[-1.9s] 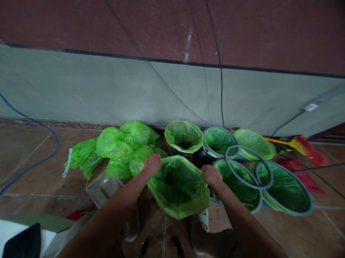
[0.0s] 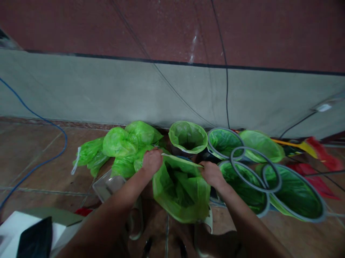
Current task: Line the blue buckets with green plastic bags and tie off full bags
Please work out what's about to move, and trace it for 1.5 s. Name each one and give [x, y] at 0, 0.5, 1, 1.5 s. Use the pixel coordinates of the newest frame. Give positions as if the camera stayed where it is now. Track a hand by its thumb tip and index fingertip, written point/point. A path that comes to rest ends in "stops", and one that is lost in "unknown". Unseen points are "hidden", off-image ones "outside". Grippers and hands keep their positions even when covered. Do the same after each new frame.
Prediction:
left hand: [161, 156]/[160, 157] [171, 162]/[171, 163] [159, 156]/[161, 158] [170, 159]/[171, 160]
right hand: [199, 168]/[198, 168] [193, 166]/[191, 166] [201, 166]/[200, 169] [186, 172]/[190, 155]

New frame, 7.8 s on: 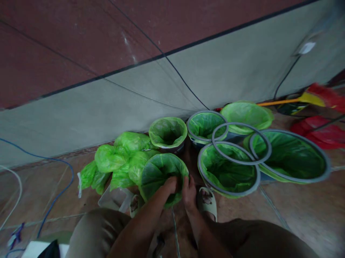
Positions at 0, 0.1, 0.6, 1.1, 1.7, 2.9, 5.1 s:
right hand: [187, 177]/[188, 174] [191, 175]/[190, 173] [186, 174]/[185, 170] [187, 168]/[187, 163] [185, 168]/[184, 170] [181, 167]/[180, 165] [176, 164]/[176, 161]

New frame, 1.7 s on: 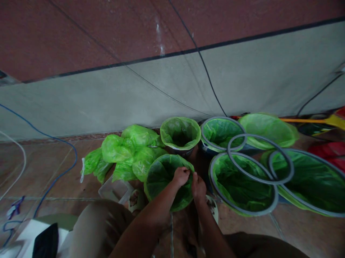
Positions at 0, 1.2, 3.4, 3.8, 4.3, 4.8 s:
right hand: [196, 173]/[193, 174] [191, 171]/[189, 169] [186, 167]/[185, 164] [185, 157]/[183, 156] [187, 167]/[187, 165] [186, 158]/[186, 157]

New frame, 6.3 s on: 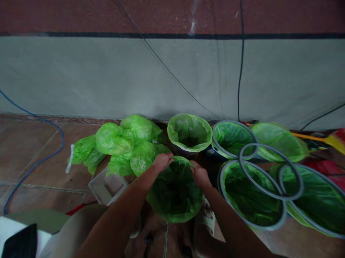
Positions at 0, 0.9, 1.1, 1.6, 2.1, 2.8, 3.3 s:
gray plastic bucket ring: [271, 171] [271, 171] [271, 171] [271, 171] [271, 171] [270, 164] [178, 188]
left hand: [174, 160]/[174, 159] [146, 169]/[145, 170] [144, 176]/[147, 179] [152, 184]/[152, 178] [154, 186]/[152, 180] [151, 175]/[147, 166] [154, 157]/[154, 161]
right hand: [191, 167]/[189, 162] [194, 171]/[195, 164] [179, 172]/[176, 168] [163, 163]/[161, 162] [165, 164]/[161, 160] [259, 180]/[248, 177] [195, 243]/[181, 234]

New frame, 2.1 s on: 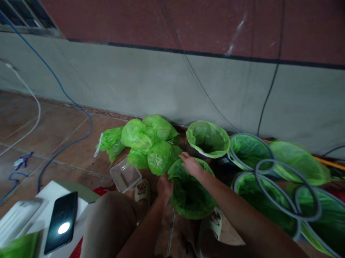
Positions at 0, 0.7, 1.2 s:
gray plastic bucket ring: [288, 189] [290, 182] [202, 185]
left hand: [171, 180]/[169, 175] [177, 168]/[172, 160] [185, 153]/[183, 157]
right hand: [184, 162]/[180, 158] [275, 193]/[264, 189] [216, 231]/[203, 221]

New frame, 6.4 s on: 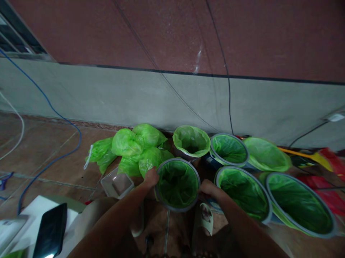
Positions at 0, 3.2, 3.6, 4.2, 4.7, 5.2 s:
green plastic bag: [177, 184] [178, 181] [170, 175] [164, 171] [165, 176] [159, 188]
blue bucket: [177, 186] [177, 184] [171, 178] [167, 177] [166, 179] [159, 191]
gray plastic bucket ring: [177, 184] [178, 181] [170, 175] [164, 173] [165, 177] [159, 189]
left hand: [158, 176]/[156, 170] [158, 174]/[158, 168] [185, 194]/[182, 180] [176, 189]/[177, 190] [179, 197]/[179, 186] [180, 174]/[178, 181]
right hand: [199, 191]/[200, 193] [196, 180]/[198, 182] [188, 181]/[189, 183] [185, 181]/[185, 182] [185, 178]/[186, 177] [180, 185]/[182, 184]

